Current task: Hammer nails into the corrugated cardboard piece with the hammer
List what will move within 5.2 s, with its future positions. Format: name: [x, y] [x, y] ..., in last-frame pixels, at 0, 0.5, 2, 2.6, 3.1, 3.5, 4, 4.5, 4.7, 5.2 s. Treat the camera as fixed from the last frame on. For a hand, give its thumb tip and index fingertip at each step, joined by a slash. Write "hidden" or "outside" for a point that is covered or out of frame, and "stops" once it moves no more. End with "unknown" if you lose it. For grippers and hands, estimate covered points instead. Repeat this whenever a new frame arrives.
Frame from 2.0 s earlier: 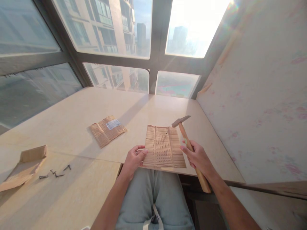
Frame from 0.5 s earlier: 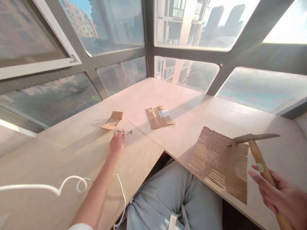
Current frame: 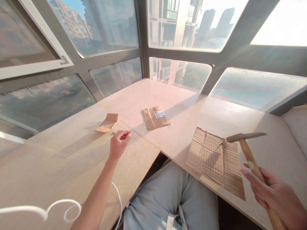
wooden-handled hammer: [253, 166] [255, 172] [255, 173] [255, 173] [256, 173] [256, 173] [257, 173] [256, 173] [257, 173] [262, 173]
dark metal nail: [128, 134] [183, 134] [225, 140] [227, 140] stops
left hand: [130, 134]/[130, 134] [177, 138]/[178, 136] [217, 138]/[223, 139] [220, 140]/[226, 139] [220, 141]/[223, 139] [221, 141]/[222, 139] stops
right hand: [242, 167]/[242, 166] [241, 166]/[239, 163] [243, 169]/[241, 169] [244, 169]/[241, 169] [244, 169]/[241, 169] [244, 169]/[241, 170] [244, 169]/[242, 170] [244, 169]/[241, 169] [245, 169]/[242, 169] [254, 172]/[246, 174]

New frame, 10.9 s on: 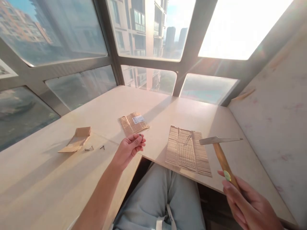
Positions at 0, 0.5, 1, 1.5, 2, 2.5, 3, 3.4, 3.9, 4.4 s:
wooden-handled hammer: [228, 176] [233, 176] [232, 173] [229, 171] [228, 171] [227, 168] [220, 162] [216, 159] [211, 155] [211, 152]
dark metal nail: [142, 138] [187, 126] [188, 130] [189, 133] stops
left hand: [142, 138]/[142, 138] [187, 129]/[184, 128] [187, 132]/[187, 128] [187, 133]/[189, 132] [187, 134]/[187, 134] [188, 135]/[187, 135] [188, 134]/[188, 135] [187, 135]/[188, 130] stops
right hand: [224, 182]/[217, 171] [229, 177]/[220, 169] [227, 173]/[217, 168] [225, 172]/[215, 170] [223, 171]/[214, 169] [221, 169]/[213, 167] [214, 160]/[208, 157] [211, 158]/[205, 155] [206, 154]/[204, 159] [207, 153]/[205, 158]

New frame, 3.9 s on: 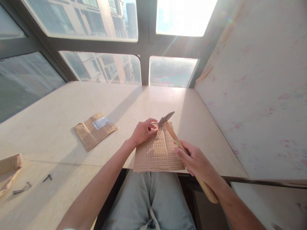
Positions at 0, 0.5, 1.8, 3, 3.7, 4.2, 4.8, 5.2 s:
left hand: [157, 130]/[157, 123] [157, 130]/[157, 123] [147, 137]/[141, 131] stops

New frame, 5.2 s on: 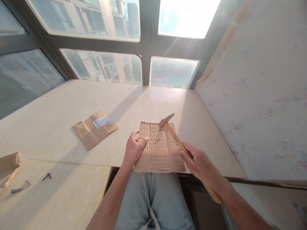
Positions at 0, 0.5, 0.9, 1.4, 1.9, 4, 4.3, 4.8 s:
wooden-handled hammer: [183, 148] [182, 150] [184, 148] [192, 150] [191, 151] [196, 164] [203, 166] [203, 163]
dark metal nail: [46, 176] [46, 176] [46, 176] [46, 176] [46, 176] [54, 167] [113, 136] [154, 126]
left hand: [149, 137]/[142, 131] [149, 137]/[142, 131] [147, 137]/[139, 128] [160, 130]/[162, 131] [160, 129]/[161, 132] [63, 165]/[62, 164] [119, 138]/[121, 132] [156, 128]/[153, 128]
right hand: [179, 150]/[178, 154] [178, 151]/[176, 154] [181, 148]/[179, 151] [187, 150]/[182, 150] [186, 152]/[181, 150] [193, 177]/[188, 160] [199, 176]/[194, 162] [200, 168]/[194, 160]

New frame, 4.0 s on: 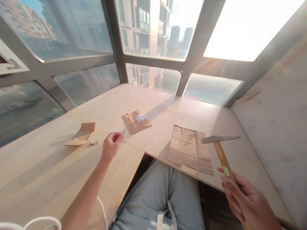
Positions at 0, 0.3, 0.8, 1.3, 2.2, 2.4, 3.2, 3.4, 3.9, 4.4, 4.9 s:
wooden-handled hammer: [227, 171] [235, 176] [234, 174] [230, 171] [228, 168] [226, 164] [212, 151] stops
dark metal nail: [123, 134] [166, 124] [190, 128] [192, 131] [191, 131] stops
left hand: [123, 135]/[121, 135] [165, 128]/[164, 125] [190, 131]/[186, 131] [191, 132]/[191, 129] [189, 132]/[191, 131] [189, 132]/[191, 130] [189, 133]/[190, 128] stops
right hand: [223, 177]/[217, 167] [230, 180]/[223, 172] [231, 176]/[223, 171] [226, 171]/[218, 169] [222, 167]/[214, 165] [221, 164]/[213, 162] [207, 151]/[203, 153] [206, 151]/[203, 155] [207, 151]/[206, 156] [208, 151]/[207, 157] [208, 152]/[205, 156]

